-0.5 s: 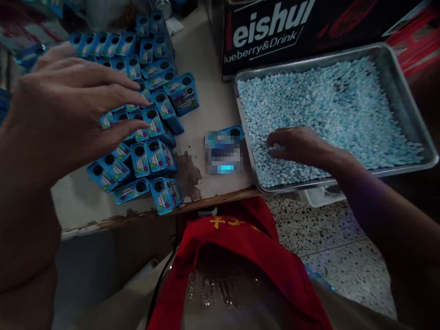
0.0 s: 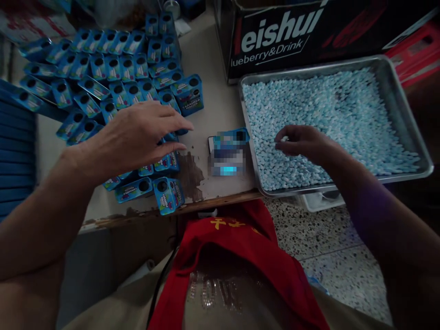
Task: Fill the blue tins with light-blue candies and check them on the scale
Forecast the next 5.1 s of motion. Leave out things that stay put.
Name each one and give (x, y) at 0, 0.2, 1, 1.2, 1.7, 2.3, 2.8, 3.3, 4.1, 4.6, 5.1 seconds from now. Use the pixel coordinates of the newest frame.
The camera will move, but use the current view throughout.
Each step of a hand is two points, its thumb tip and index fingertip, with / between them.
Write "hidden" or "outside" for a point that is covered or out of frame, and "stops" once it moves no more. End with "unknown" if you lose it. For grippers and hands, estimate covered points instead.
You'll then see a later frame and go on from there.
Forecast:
blue candy tin: (230, 141) (230, 141) (230, 141) (230, 141) (230, 141) (230, 141) (260, 89) (242, 114) (238, 140) (238, 140) (234, 137)
left hand: (186, 140)/(193, 130) (186, 140)/(197, 128) (174, 149)/(181, 135) (170, 146)/(176, 132) (201, 139)/(208, 123) (224, 154)/(222, 130) (264, 113)/(270, 122) (243, 124)/(234, 107) (235, 129)/(219, 109) (241, 132)/(233, 110) (232, 148)/(233, 132)
right hand: (275, 148)/(275, 145) (280, 148)/(274, 147) (247, 127)/(249, 123) (283, 122)/(287, 121) (258, 122)/(267, 122) (255, 118)/(262, 119) (273, 89)/(261, 120) (264, 105)/(263, 110) (287, 90)/(281, 104) (270, 106)/(273, 113) (264, 121)/(264, 118)

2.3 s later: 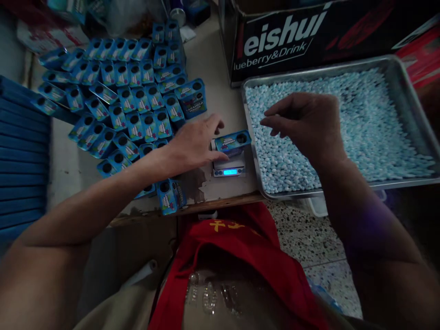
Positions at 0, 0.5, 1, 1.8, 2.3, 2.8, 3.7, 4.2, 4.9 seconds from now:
blue candy tin: (232, 143) (260, 92) (243, 117) (239, 142) (239, 142) (236, 140) (262, 111) (239, 120) (236, 145)
left hand: (226, 156)/(224, 132) (265, 116)/(271, 125) (245, 126)/(235, 110) (236, 132)/(221, 112) (241, 134)/(234, 113) (233, 150)/(235, 135) (256, 122)/(266, 113) (246, 129)/(237, 115) (227, 137)/(220, 114)
right hand: (256, 121)/(263, 121) (275, 92)/(263, 122) (266, 108)/(265, 113) (290, 93)/(284, 106) (273, 109)/(275, 115) (266, 124)/(266, 121) (277, 89)/(269, 114) (275, 109)/(274, 108) (269, 121)/(272, 124)

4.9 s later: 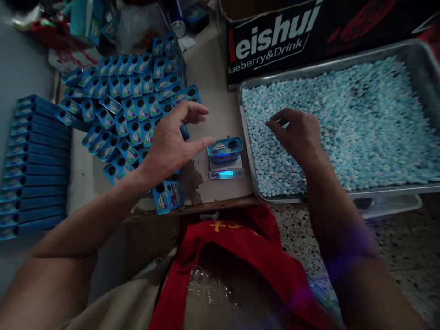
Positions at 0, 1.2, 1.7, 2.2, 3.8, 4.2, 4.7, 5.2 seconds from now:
blue candy tin: (225, 149) (225, 149) (13, 70) (50, 103) hidden (14, 103) hidden hidden
left hand: (215, 142)/(208, 120) (218, 150)/(229, 144) (22, 68)/outside (59, 89)/(48, 89) (135, 131)/(135, 93) (197, 150)/(203, 127) (208, 155)/(212, 130) (197, 157)/(202, 121)

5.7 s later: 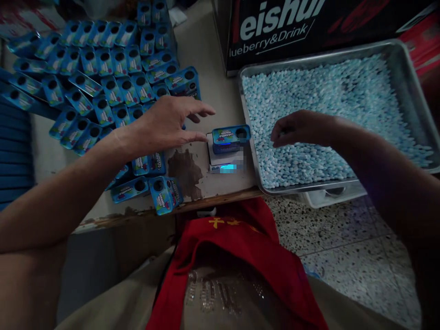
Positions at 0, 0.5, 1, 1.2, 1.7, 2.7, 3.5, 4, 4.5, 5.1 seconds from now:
left hand: (213, 143)/(216, 114) (218, 144)/(218, 113) (210, 143)/(212, 115) (208, 140)/(211, 115) (226, 134)/(222, 110) (212, 146)/(214, 118) (230, 139)/(223, 114) (218, 141)/(218, 118) (216, 139)/(216, 118) (226, 143)/(227, 121)
right hand: (266, 145)/(274, 142) (258, 130)/(253, 129) (239, 128)/(226, 133) (269, 121)/(257, 122) (273, 149)/(267, 150) (247, 126)/(237, 129) (276, 148)/(271, 148) (256, 133)/(246, 134) (245, 129)/(234, 132) (252, 126)/(249, 126)

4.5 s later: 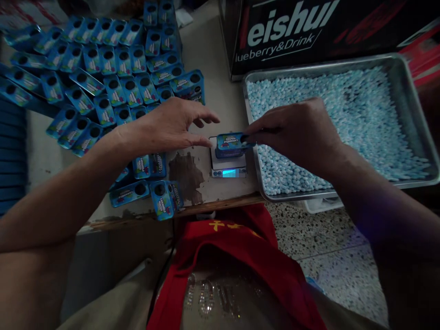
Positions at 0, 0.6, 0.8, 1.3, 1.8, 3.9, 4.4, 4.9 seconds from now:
blue candy tin: (232, 144) (232, 144) (232, 144) (236, 141) (232, 142) hidden outside outside
blue candy tin: (18, 95) (18, 95) (18, 95) (18, 95) (18, 95) (18, 95) (18, 95) outside
left hand: (221, 145)/(221, 123) (231, 149)/(232, 126) (232, 151)/(235, 126) (235, 156)/(244, 127) (242, 164)/(243, 132) unknown
right hand: (250, 136)/(239, 138) (257, 133)/(255, 133) (252, 136)/(245, 138) (265, 127)/(267, 131) (246, 134)/(243, 139) unknown

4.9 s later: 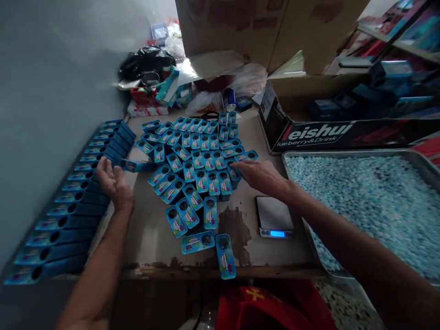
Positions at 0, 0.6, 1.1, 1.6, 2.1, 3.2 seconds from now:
blue candy tin: (234, 173) (239, 182) (273, 200) (280, 200) (280, 200) (282, 194)
blue candy tin: (135, 166) (140, 153) stops
left hand: (122, 164)/(109, 154) (149, 153)/(138, 140) (130, 147)/(120, 151) (118, 202)/(105, 206) (228, 205)/(222, 191) (280, 210)/(276, 191)
right hand: (244, 171)/(231, 166) (245, 180)/(246, 186) (282, 201)/(284, 204) (330, 232)/(317, 212) (333, 209)/(331, 207) (322, 198)/(320, 193)

